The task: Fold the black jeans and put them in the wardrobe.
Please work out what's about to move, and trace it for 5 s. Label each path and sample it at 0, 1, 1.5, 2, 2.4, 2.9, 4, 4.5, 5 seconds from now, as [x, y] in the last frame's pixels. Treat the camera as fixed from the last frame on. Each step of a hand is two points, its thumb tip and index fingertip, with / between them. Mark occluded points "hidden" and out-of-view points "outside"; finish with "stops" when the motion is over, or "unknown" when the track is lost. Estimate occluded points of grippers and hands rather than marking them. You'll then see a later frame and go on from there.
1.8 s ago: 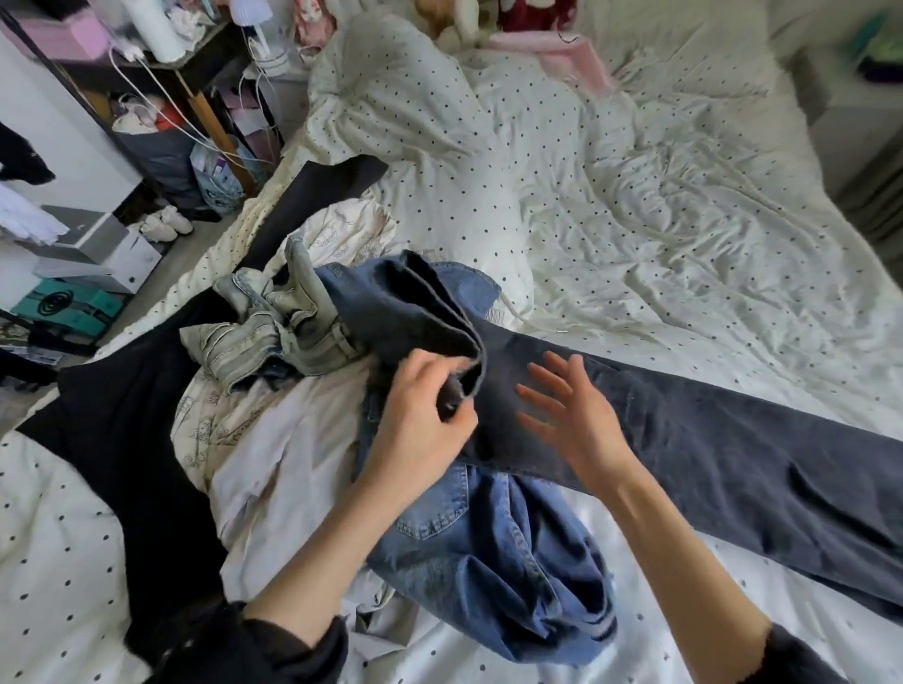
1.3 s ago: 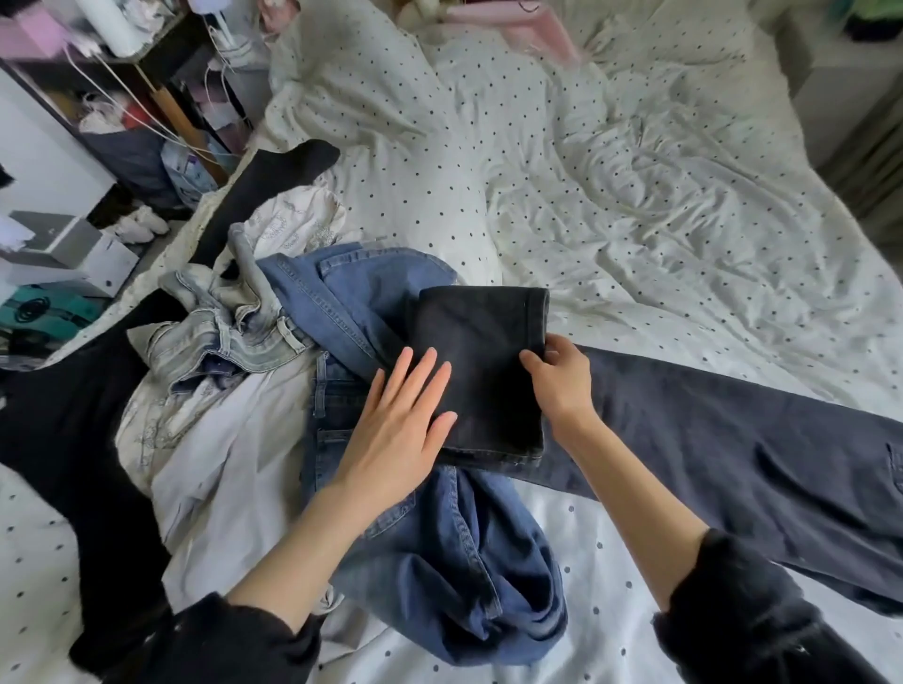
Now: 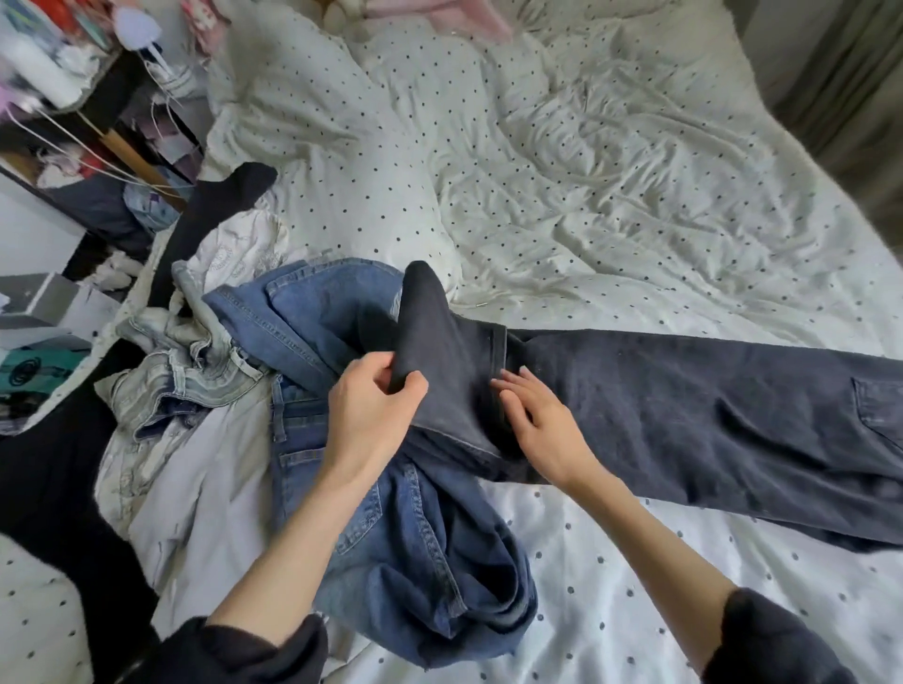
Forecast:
black jeans: [656, 416] [740, 426] [744, 436] outside [901, 443] [890, 435] [853, 415] [841, 417] [835, 371]
left hand: [414, 372]/[415, 373] [519, 475]/[555, 441] [515, 425]/[503, 400] [832, 466]/[814, 409] [688, 460]/[663, 420] [719, 433]/[710, 391] [734, 403]/[722, 379] [758, 421]/[748, 419] [826, 352]/[826, 334]
right hand: [503, 389]/[489, 374] [590, 438]/[600, 393] [599, 458]/[601, 423] [876, 446]/[820, 420] [828, 475]/[804, 426] [800, 463]/[781, 410] [872, 436]/[848, 393] [859, 458]/[838, 410] [803, 433]/[792, 385]

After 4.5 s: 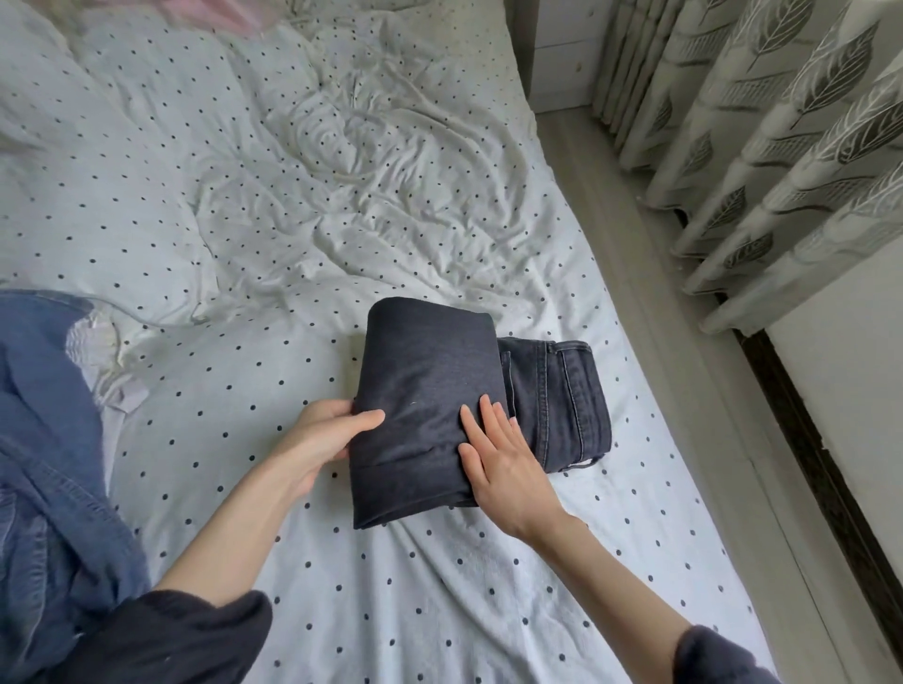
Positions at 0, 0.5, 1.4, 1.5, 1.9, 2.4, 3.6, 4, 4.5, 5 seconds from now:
black jeans: [459, 402] [413, 367] [527, 428] [536, 421] [535, 432] [529, 430] hidden hidden hidden hidden
left hand: [382, 417]/[386, 415] [377, 354]/[376, 337] [564, 475]/[578, 470] [530, 456]/[535, 446] [514, 397]/[473, 363] [504, 391]/[495, 389] unknown
right hand: [464, 438]/[464, 395] [397, 426]/[410, 379] [588, 389]/[560, 385] [575, 399]/[551, 389] [585, 431]/[587, 405] [591, 438]/[597, 438] unknown

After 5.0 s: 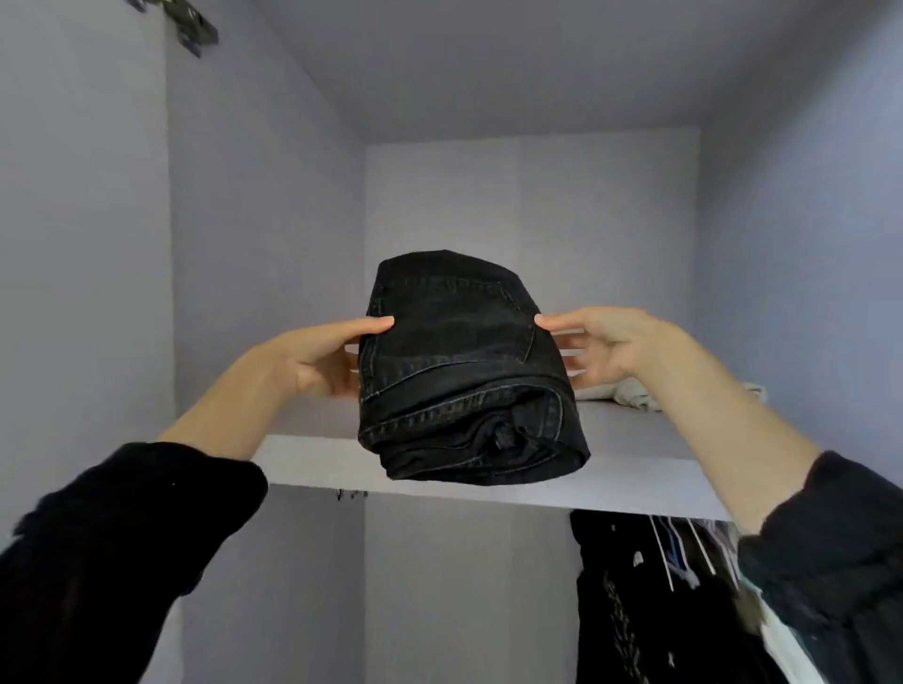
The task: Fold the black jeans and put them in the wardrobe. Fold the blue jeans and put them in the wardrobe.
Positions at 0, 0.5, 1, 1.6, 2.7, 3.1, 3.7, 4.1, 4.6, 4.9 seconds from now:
black jeans: [463, 374] [431, 387] [429, 381] [449, 367] [447, 383] hidden hidden hidden hidden hidden
left hand: [397, 327]/[397, 345] [389, 352]/[385, 366] [411, 384]/[432, 345] [422, 375]/[439, 343] [22, 649]/[40, 561] unknown
right hand: [528, 329]/[535, 331] [463, 346]/[462, 348] [455, 383]/[428, 354] [482, 373]/[473, 347] [151, 569]/[125, 546] unknown

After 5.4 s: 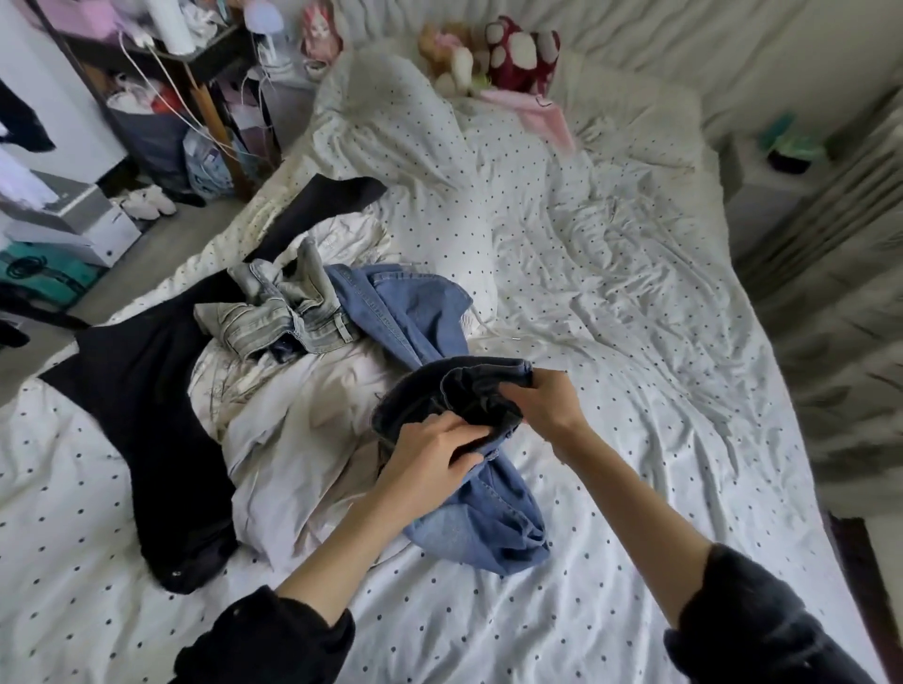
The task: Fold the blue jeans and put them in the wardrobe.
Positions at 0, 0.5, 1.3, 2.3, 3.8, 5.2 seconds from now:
blue jeans: [451, 402] [566, 448] [853, 209] outside [570, 344] [530, 346]
left hand: [478, 448]/[487, 419] [472, 429]/[436, 352] outside unknown
right hand: [505, 389]/[505, 397] [698, 368]/[696, 371] outside unknown

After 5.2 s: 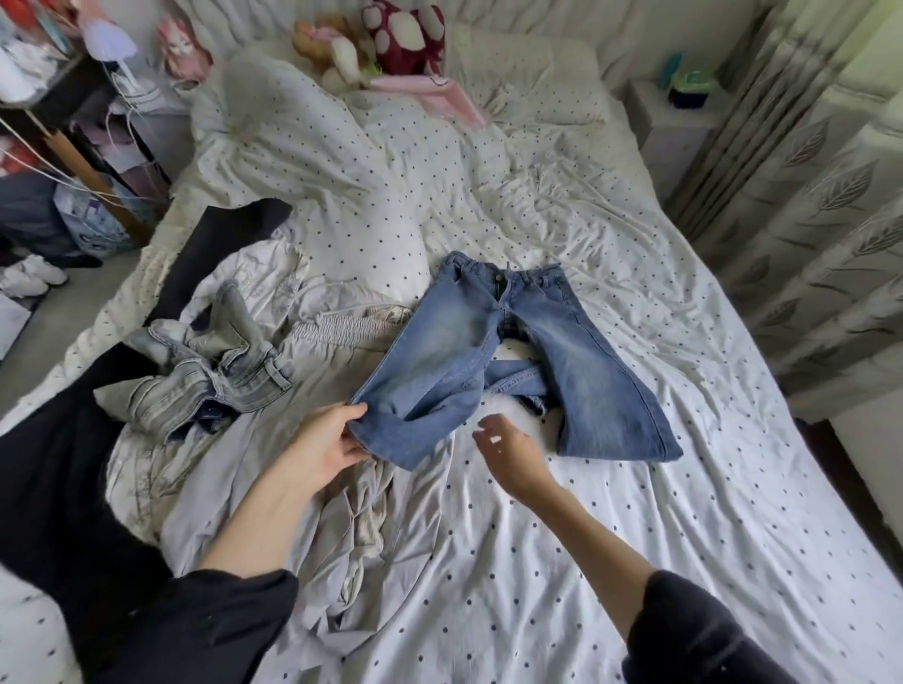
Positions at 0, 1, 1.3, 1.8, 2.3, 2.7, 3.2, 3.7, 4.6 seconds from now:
blue jeans: [487, 346] [465, 389] [477, 437] [465, 475] [463, 465] [464, 425] [464, 425] [538, 374] [547, 411]
left hand: [366, 411]/[376, 407] [425, 573]/[423, 567] [446, 666]/[445, 654] outside outside outside [549, 490]/[540, 466] [581, 432]/[571, 422] [598, 469]/[597, 472]
right hand: [475, 431]/[478, 422] [501, 589]/[518, 588] [564, 683]/outside outside outside outside [669, 487]/[674, 470] [684, 431]/[687, 437] [709, 452]/[704, 447]

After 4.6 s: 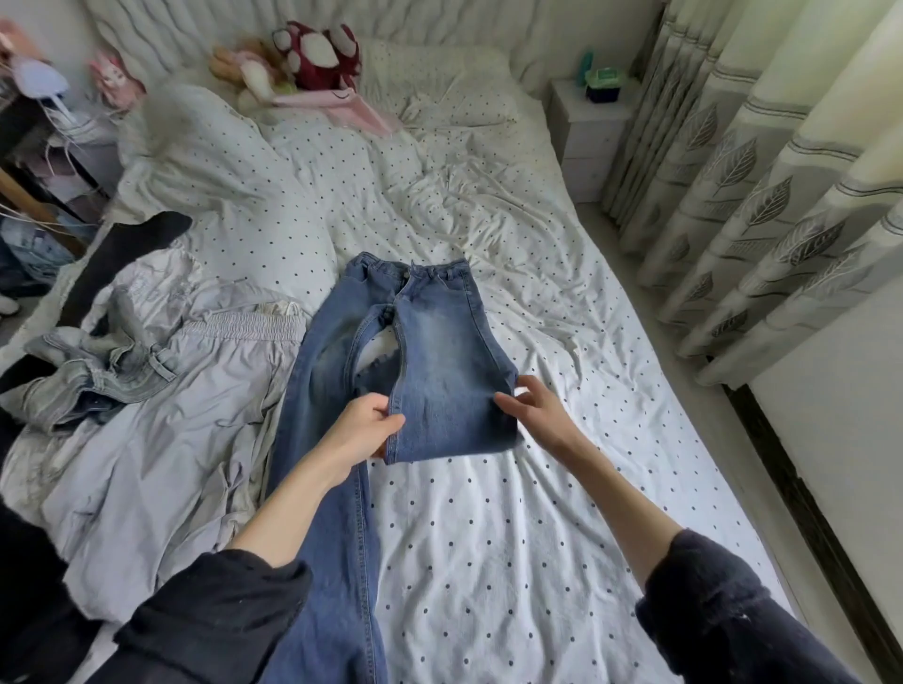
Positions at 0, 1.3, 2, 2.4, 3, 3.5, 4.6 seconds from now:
blue jeans: [409, 381] [414, 479] [413, 489] [404, 480] [404, 480] [370, 470] [414, 465]
left hand: [401, 415]/[401, 419] [409, 677]/[401, 682] outside outside [244, 661]/[247, 635] [255, 646]/[234, 658] [424, 613]/[405, 626]
right hand: [496, 393]/[501, 391] [488, 635]/[514, 659] outside outside [353, 672]/[353, 653] outside/[290, 667] outside

